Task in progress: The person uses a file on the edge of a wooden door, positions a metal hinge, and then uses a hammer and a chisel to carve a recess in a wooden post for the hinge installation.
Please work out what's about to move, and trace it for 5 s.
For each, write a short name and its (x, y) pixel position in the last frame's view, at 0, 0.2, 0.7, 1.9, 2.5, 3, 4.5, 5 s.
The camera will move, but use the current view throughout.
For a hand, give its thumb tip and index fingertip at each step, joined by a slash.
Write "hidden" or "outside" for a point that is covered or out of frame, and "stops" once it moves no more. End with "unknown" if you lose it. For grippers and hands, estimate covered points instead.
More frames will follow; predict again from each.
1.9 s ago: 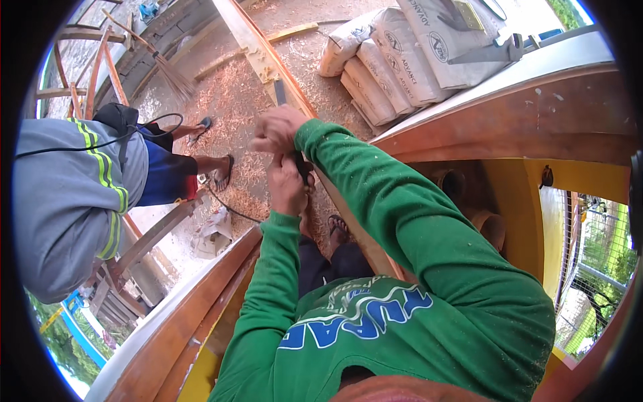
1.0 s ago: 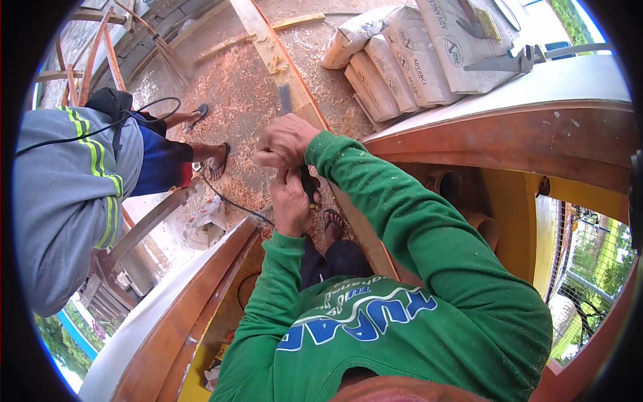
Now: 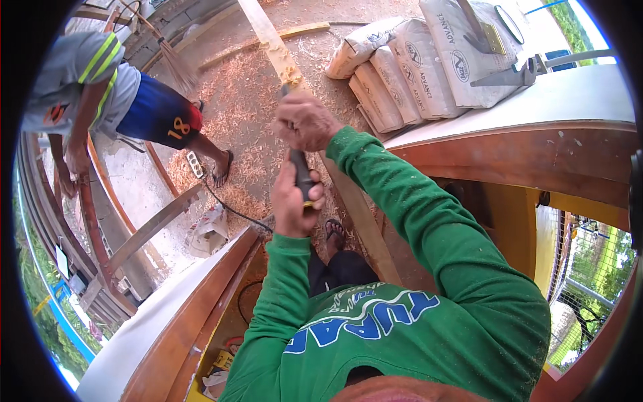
chisel with black and yellow handle: (295, 146) (252, 163) (255, 212) (246, 222) (230, 191) (273, 146) (358, 22) (370, 30)
wooden panel door: (330, 166) (330, 166) (330, 166) (329, 164) (352, 131) (398, 104) outside outside
left hand: (288, 162)/(302, 157) (252, 186)/(256, 168) (256, 224)/(255, 210) (260, 240)/(259, 236) (241, 218)/(239, 216) (274, 178)/(270, 178) (337, 5)/(343, 13) (349, 9)/(355, 21)
right hand: (279, 127)/(291, 122) (297, 103)/(301, 80) (285, 136)/(269, 103) (366, 146)/(385, 123) (392, 134)/(406, 113) (414, 124)/(427, 112) (369, 4)/(366, 15) (384, 12)/(374, 24)

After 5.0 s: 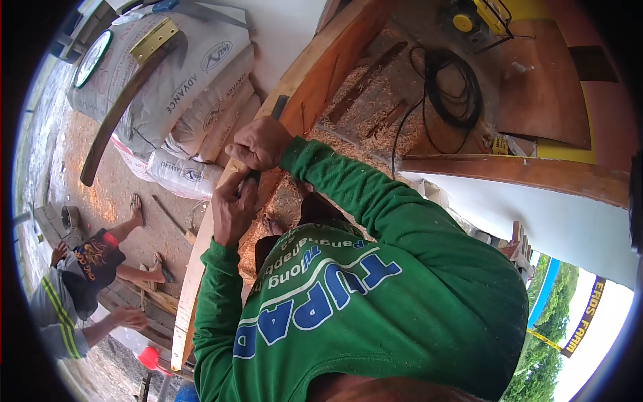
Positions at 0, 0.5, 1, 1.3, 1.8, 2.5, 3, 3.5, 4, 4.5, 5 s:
chisel with black and yellow handle: (261, 146) (257, 142) (261, 132) (251, 136) (251, 136) (225, 136) (190, 253) (170, 258) (167, 266) (170, 267) (172, 268)
wooden panel door: (269, 176) (269, 176) (269, 176) (269, 176) (269, 176) (252, 164) (249, 178) (245, 193) (246, 187) (250, 186) (255, 182)
left hand: (252, 181)/(252, 170) (242, 175)/(244, 167) (245, 166)/(247, 156) (238, 169)/(240, 160) (234, 170)/(237, 159) (214, 161)/(222, 147) (214, 258)/(204, 256) (187, 259)/(185, 264) (182, 263)/(185, 266) (183, 262)/(186, 270) (187, 259)/(192, 268)
right hand: (232, 148)/(250, 148) (224, 140)/(245, 141) (227, 129)/(247, 132) (223, 132)/(241, 134) (218, 129)/(234, 130) (268, 81)/(269, 70) (267, 124)/(262, 106) (267, 135)/(266, 110) (264, 144)/(262, 118) (269, 152)/(263, 120) (226, 79)/(224, 57)

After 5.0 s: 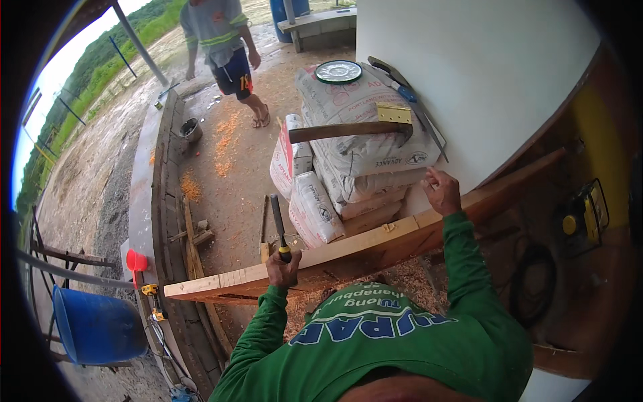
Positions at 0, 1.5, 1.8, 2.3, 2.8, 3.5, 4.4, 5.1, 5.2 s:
chisel with black and yellow handle: (282, 243) (302, 236) (408, 196) (425, 193) (428, 190) (431, 185) (345, 207) (322, 235) (323, 237)
brass door hinge: (394, 114) (442, 214) (428, 227) (430, 221) (429, 218) (429, 219) (427, 218) (422, 222) (423, 221)
left hand: (301, 250)/(295, 258) (317, 243)/(311, 245) (412, 215)/(403, 207) (426, 213)/(418, 200) (425, 211)/(417, 202) (432, 210)/(424, 193) (350, 228)/(339, 219) (332, 255)/(323, 247) (332, 256)/(321, 248)
right hand: (424, 179)/(430, 165) (459, 197)/(456, 205) (445, 216)/(440, 221) (447, 222)/(448, 237) (438, 215)/(434, 227) (439, 211)/(440, 219) (438, 227)/(442, 202) (439, 223)/(427, 212) (438, 222)/(427, 212)

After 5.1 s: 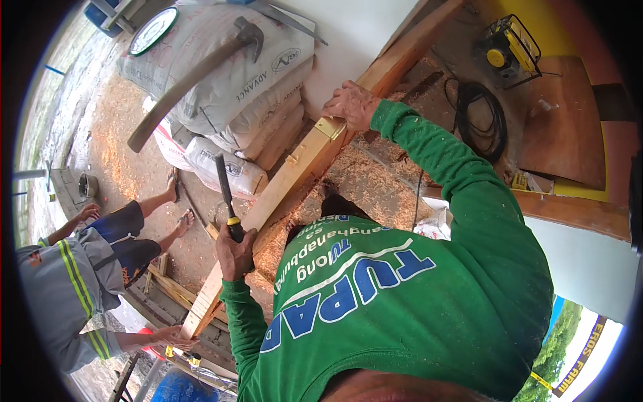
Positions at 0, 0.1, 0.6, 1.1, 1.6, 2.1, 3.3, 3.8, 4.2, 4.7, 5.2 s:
chisel with black and yellow handle: (232, 216) (234, 217) (225, 219) (223, 222) (226, 229) (395, 193) (463, 115) (449, 29) (446, 26) (439, 24) (438, 23)
brass door hinge: (331, 126) (331, 126) (332, 113) (199, 45) (207, 39) stops
claw hammer with wooden handle: (194, 76) (194, 76) (194, 76) (194, 76) (194, 76) (194, 76) (186, 78) (361, 104) (446, 120) (433, 143) (441, 163)
wooden panel door: (299, 173) (299, 173) (299, 173) (299, 173) (307, 162) (287, 128) (287, 128) (470, 22) (466, 25) (446, 53) (438, 62)
left hand: (256, 229)/(242, 226) (256, 229)/(241, 228) (247, 229)/(236, 232) (247, 231)/(237, 232) (245, 236)/(238, 236) (387, 210)/(379, 198) (172, 96)/(169, 81) (375, 126)/(368, 128) (459, 115)/(454, 117) (452, 138)/(449, 141) (459, 153)/(456, 158)
right hand: (351, 118)/(330, 112) (350, 118)/(331, 112) (335, 95)/(327, 95) (202, 29)/(197, 29) (326, 144)/(323, 132) (385, 193)/(373, 176) (461, 115)/(460, 112) (444, 27)/(435, 15) (441, 23)/(431, 17) (438, 23)/(422, 17) (437, 22)/(421, 16)

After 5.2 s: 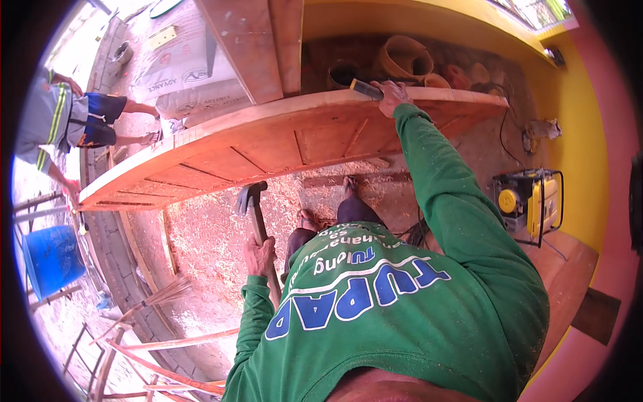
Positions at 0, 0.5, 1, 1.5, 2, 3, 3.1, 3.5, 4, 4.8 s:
chisel with black and yellow handle: (390, 98) (388, 100) (398, 136) (401, 152) (343, 170) (351, 185) (349, 191) (352, 184) (367, 170) (357, 175)
claw hammer with wooden handle: (259, 231) (288, 249) (270, 233) (273, 225) (260, 235) (256, 244) (258, 241) (263, 236) (285, 230) (271, 231)
wooden panel door: (296, 131) (298, 130) (305, 157) (353, 160) (354, 199) stops
left hand: (273, 235)/(272, 238) (302, 248)/(298, 254) (284, 238)/(281, 240) (289, 236)/(286, 244) (275, 244)/(273, 253) (274, 255)/(273, 261) (275, 254)/(274, 261) (282, 253)/(281, 258) (303, 243)/(289, 244) (297, 240)/(283, 231)
right hand: (387, 97)/(373, 82) (386, 103)/(373, 88) (383, 140)/(384, 116) (395, 153)/(389, 129) (328, 172)/(326, 168) (333, 190)/(336, 173) (332, 195)/(335, 177) (334, 195)/(336, 178) (346, 175)/(352, 161) (341, 176)/(340, 165)

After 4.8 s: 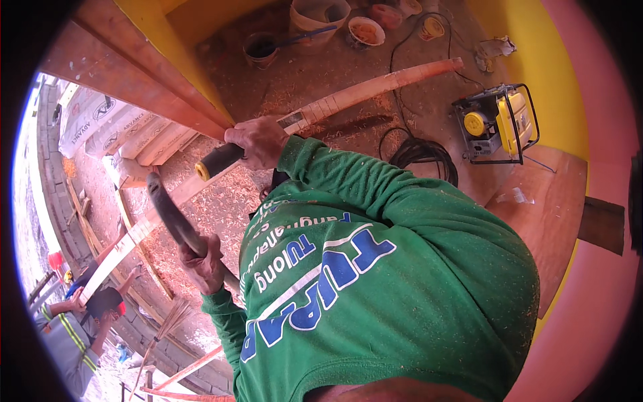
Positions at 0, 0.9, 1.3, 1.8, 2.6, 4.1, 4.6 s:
chisel with black and yellow handle: (253, 144) (256, 139) (264, 138) (263, 134) (272, 134) (265, 146) (265, 138)
claw hammer with wooden handle: (187, 233) (207, 201) (211, 195) (179, 229) (219, 188) (195, 231) (214, 192)
left hand: (215, 234)/(200, 229) (218, 216)/(212, 210) (221, 212)/(214, 200) (208, 207)/(205, 206) (222, 202)/(219, 198) (216, 215)/(211, 217) (216, 202)/(208, 194)
right hand: (237, 150)/(230, 140) (239, 147)/(232, 137) (245, 149)/(241, 136) (247, 144)/(245, 130) (257, 144)/(251, 132) (254, 154)/(248, 147) (248, 150)/(245, 135)

